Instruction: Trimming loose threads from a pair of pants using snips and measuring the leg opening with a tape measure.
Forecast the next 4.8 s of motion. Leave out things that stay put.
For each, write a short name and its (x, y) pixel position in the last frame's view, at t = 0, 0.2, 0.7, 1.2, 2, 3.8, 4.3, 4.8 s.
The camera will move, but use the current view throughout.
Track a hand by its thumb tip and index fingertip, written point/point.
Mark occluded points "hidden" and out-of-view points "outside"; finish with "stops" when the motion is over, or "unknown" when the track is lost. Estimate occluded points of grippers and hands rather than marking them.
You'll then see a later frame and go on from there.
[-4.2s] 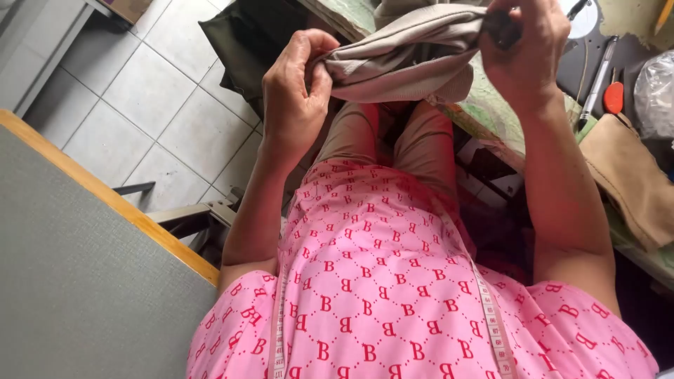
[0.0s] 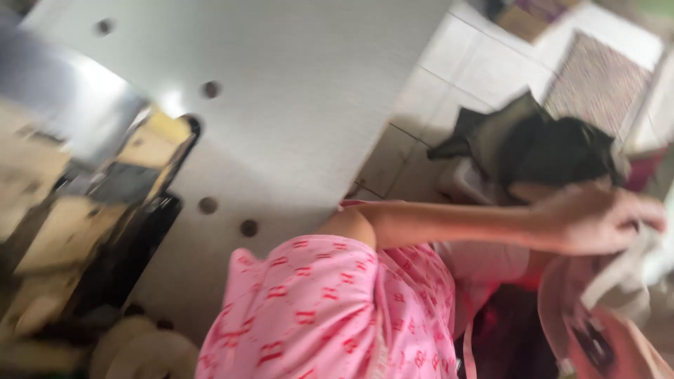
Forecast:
beige corduroy pants: (621, 279) (648, 310) outside outside outside (584, 321) (590, 328) outside
purple-handled thread snips: hidden (553, 320) outside (667, 331) outside hidden hidden outside
left hand: (635, 234)/(665, 230) (639, 246)/(661, 249) (664, 292)/outside (658, 295)/outside (665, 304)/outside (657, 320)/(627, 296) (670, 317)/(631, 286) (668, 255)/outside

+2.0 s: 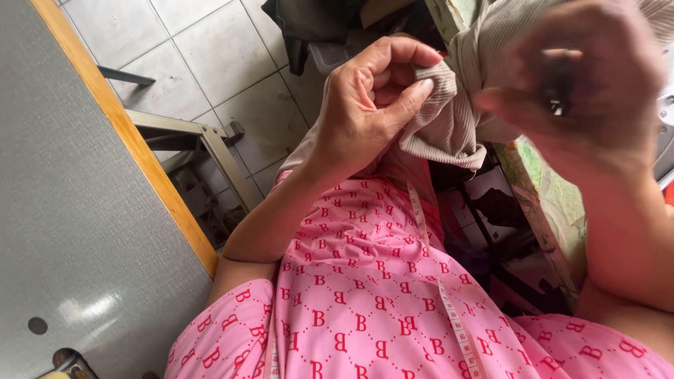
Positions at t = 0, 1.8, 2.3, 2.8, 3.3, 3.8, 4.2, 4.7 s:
beige corduroy pants: (469, 84) (437, 142) (439, 149) (474, 81) (510, 86) (523, 82) (504, 76) (505, 78)
purple-handled thread snips: (558, 84) hidden hidden (465, 208) (664, 61) (575, 57) (589, 92) (573, 105)
left hand: (435, 87)/(437, 65) (463, 87)/(431, 90) (456, 85)/(418, 86) (394, 38)/(400, 27) (414, 61)/(418, 53) (463, 117)/(472, 104) (465, 117)/(476, 86) (450, 123)/(469, 89)

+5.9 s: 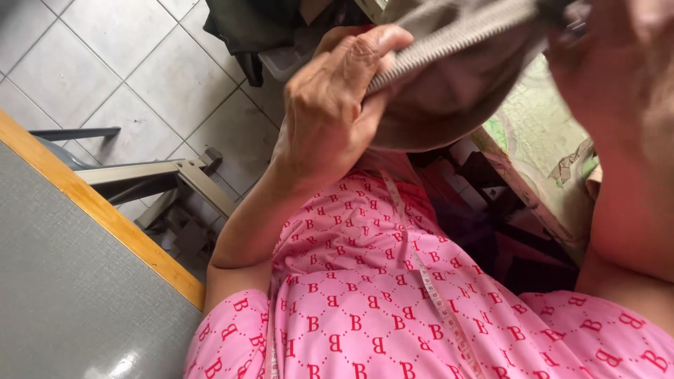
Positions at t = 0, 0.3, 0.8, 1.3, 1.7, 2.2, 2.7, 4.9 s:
beige corduroy pants: (458, 68) (452, 55) (446, 36) (446, 36) (439, 44) (441, 43) (445, 47) (443, 101)
purple-handled thread snips: (563, 15) (563, 45) (455, 101) (460, 88) (495, 66) (526, 39) (510, 15) hidden
left hand: (390, 76)/(405, 44) (393, 69)/(401, 63) (400, 109)/(404, 114) (404, 102)/(411, 110) (415, 97)/(421, 111) (425, 91)/(430, 102) (412, 80)/(400, 101) (432, 98)/(432, 87)
right hand: (560, 15)/outside (514, 79)/(534, 30) (427, 118)/(443, 92) (428, 101)/(449, 80) (440, 96)/(457, 51) (460, 52)/(479, 57) outside unknown

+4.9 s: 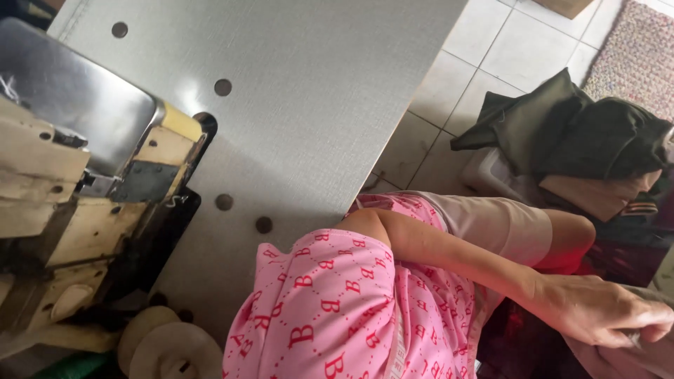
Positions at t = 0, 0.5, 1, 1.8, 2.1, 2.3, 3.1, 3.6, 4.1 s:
beige corduroy pants: (632, 353) (673, 293) outside outside outside outside outside outside outside
left hand: (627, 341)/(643, 339) outside/(668, 342) outside outside outside outside outside outside outside

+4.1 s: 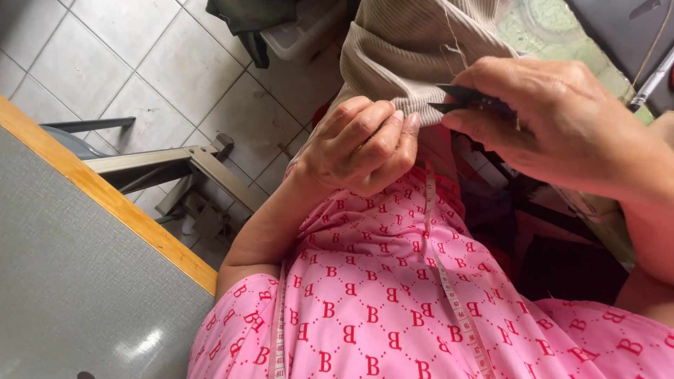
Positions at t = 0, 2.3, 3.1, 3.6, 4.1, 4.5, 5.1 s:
beige corduroy pants: (416, 53) (461, 42) (469, 40) (450, 62) (468, 88) (461, 85) (456, 88)
purple-handled thread snips: (476, 101) (570, 21) (540, 81) (517, 117) (530, 128) (520, 133) (515, 142)
left hand: (410, 117)/(412, 126) (448, 79)/(461, 43) (441, 96)/(444, 75) (429, 136)/(434, 114) (458, 28)/(441, 13) (452, 37)/(436, 22) (448, 30)/(429, 32)
right hand: (454, 121)/(459, 92) (519, 26)/(548, 26) (481, 87)/(506, 78) (488, 117)/(489, 124) (495, 128)/(498, 116) (472, 137)/(489, 122) (473, 141)/(498, 120)

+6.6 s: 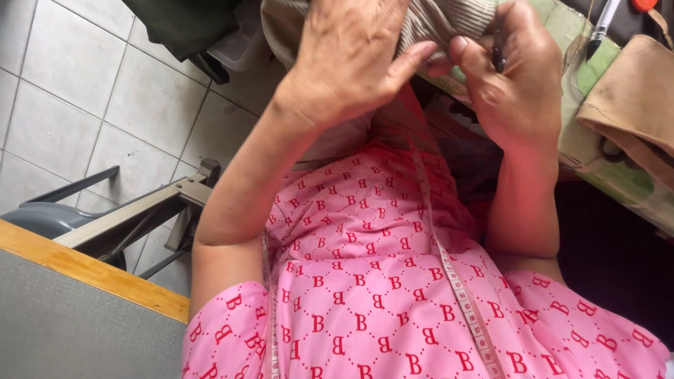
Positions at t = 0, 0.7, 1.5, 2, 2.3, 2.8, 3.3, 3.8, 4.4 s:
beige corduroy pants: (421, 26) (403, 32) (372, 27) (372, 27) (372, 27) (372, 27) (349, 11) (363, 10) (366, 12)
purple-handled thread snips: (498, 51) (528, 14) (549, 20) stops
pink and white tape measure: (450, 272) (450, 272) (437, 196) (468, 184) (483, 253) (463, 124) (460, 76) (427, 70) (430, 72)
left hand: (434, 45)/outside (417, 77)/(405, 11) (440, 153)/(436, 164) (249, 189)/(255, 183) (417, 177)/(418, 166) (407, 44)/(404, 18) (408, 65)/(400, 42) (390, 67)/(402, 57) (392, 60)/(404, 42)
right hand: (455, 41)/(469, 34) (523, 26)/(544, 7) (449, 172)/(440, 167) (616, 191)/(593, 180) (412, 184)/(412, 127) (497, 71)/(477, 68) (462, 31)/(466, 23) (438, 75)/(445, 71) (447, 84)/(448, 81)

